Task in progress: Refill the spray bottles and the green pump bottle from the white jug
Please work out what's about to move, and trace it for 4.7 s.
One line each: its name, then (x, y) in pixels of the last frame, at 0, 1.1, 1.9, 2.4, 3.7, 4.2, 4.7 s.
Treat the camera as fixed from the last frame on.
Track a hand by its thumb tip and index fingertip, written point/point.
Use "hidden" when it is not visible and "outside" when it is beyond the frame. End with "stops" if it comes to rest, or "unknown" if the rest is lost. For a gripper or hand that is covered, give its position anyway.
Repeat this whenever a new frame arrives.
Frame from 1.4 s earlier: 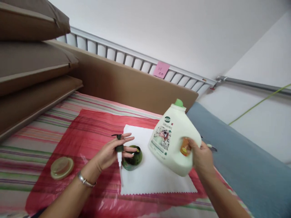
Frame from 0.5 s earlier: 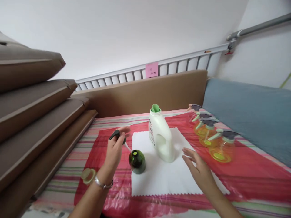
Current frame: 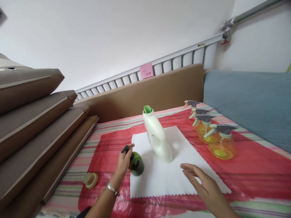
dark green bottle: (136, 164) hidden (136, 166) (145, 168) (172, 182) (172, 182) (174, 191)
black pump head with tube: (127, 151) hidden (128, 156) (130, 155) (156, 159) (156, 160) (157, 162)
right hand: (186, 171)/(181, 166) (167, 189)/(163, 184) (167, 195)/(165, 198) (170, 184)/(164, 175) (193, 184)/(176, 165) (193, 184)/(177, 165) (186, 175)/(169, 184)

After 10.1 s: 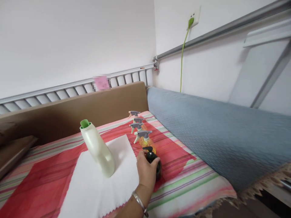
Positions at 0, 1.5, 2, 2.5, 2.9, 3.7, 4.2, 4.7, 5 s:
white detergent jug: (98, 150) (98, 150) (98, 150) (98, 150) (98, 150) (95, 154) (75, 161) (42, 199) (34, 207)
left hand: (156, 158)/(149, 153) outside unknown

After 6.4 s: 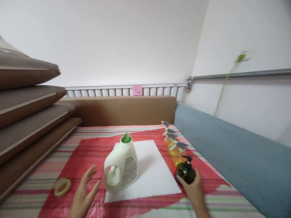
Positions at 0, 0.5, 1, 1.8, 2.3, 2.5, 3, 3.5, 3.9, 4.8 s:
dark green bottle: (185, 173) (167, 187) (128, 216) (131, 209) (130, 207) (130, 209) (131, 208) (131, 209) (130, 209) hidden
black pump head with tube: (188, 161) (165, 170) (117, 189) (112, 182) (115, 176) (114, 177) (114, 179) (113, 179) (112, 179) (73, 160)
left hand: (99, 181)/(94, 167) (127, 203)/(127, 182) (132, 192)/(131, 189) (121, 189)/(124, 172) (122, 190)/(122, 173) (123, 190)/(123, 173) (121, 189)/(121, 170) (121, 190)/(121, 175) (121, 189)/(121, 174) (81, 157)/(81, 157)

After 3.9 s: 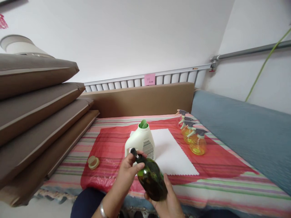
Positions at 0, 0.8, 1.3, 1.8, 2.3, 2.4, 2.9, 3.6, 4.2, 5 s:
white detergent jug: (141, 142) (141, 142) (141, 142) (144, 147) (150, 148) (152, 149) (152, 149) (154, 149) (153, 150) (143, 144)
dark green bottle: (152, 179) hidden hidden (194, 165) (209, 145) (209, 144) (203, 140) (191, 135) (183, 135) (190, 175)
black pump head with tube: (136, 154) (101, 141) (110, 153) (115, 154) stops
left hand: (144, 163)/(142, 153) (106, 140)/(106, 140) (116, 150)/(113, 148) (134, 149)/(135, 143) (140, 140)/(143, 139) (141, 141)/(145, 139) (143, 143)/(147, 141) (146, 144)/(151, 141) (147, 145)/(152, 143) (134, 142)/(134, 139)

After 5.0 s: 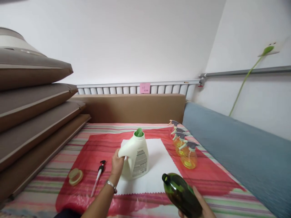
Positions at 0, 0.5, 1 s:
dark green bottle: (182, 195) (167, 205) (151, 216)
black pump head with tube: (101, 168) (99, 168) (99, 157)
left hand: (124, 153)/(125, 150) (103, 162)/(102, 160) (104, 156)/(103, 157)

